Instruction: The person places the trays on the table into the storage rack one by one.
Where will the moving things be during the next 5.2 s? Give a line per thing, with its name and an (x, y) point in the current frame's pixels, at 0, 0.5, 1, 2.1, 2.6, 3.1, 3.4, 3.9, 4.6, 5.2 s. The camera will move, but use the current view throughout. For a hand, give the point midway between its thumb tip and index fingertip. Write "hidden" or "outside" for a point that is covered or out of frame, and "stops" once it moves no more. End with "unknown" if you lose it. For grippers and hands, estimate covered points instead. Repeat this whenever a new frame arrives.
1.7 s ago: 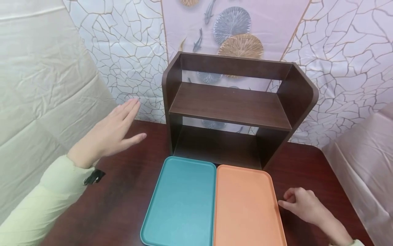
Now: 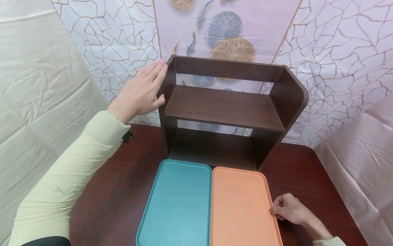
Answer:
orange plastic tray: (243, 208) (244, 208) (246, 208) (249, 197) (246, 187) (248, 170) (240, 155) (221, 126) (206, 109) (201, 107)
right hand: (275, 210) (275, 210) (278, 207) (281, 196) (282, 188) (288, 169) (281, 154) (257, 123) (237, 109) (231, 105)

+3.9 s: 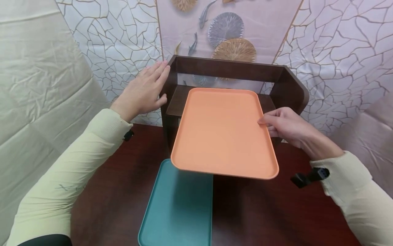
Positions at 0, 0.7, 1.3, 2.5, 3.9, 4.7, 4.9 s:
orange plastic tray: (223, 125) (208, 109) (203, 106) stops
left hand: (171, 81) (171, 80) (171, 80) (171, 82) (171, 81) (156, 102) (152, 120)
right hand: (258, 122) (238, 108) (232, 105) (234, 109) (291, 97) unknown

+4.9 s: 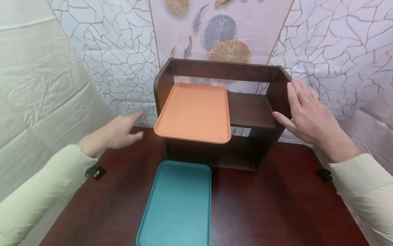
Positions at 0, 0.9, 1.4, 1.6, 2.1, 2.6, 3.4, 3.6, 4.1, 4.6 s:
teal plastic tray: (179, 203) (179, 203) (179, 203) (179, 203) (182, 201) (189, 197) (212, 174) (217, 166) (224, 158) (229, 158)
left hand: (148, 122) (152, 188) (155, 197) (154, 197) (159, 196) (165, 191) (190, 167) (195, 164) (204, 155) (210, 153)

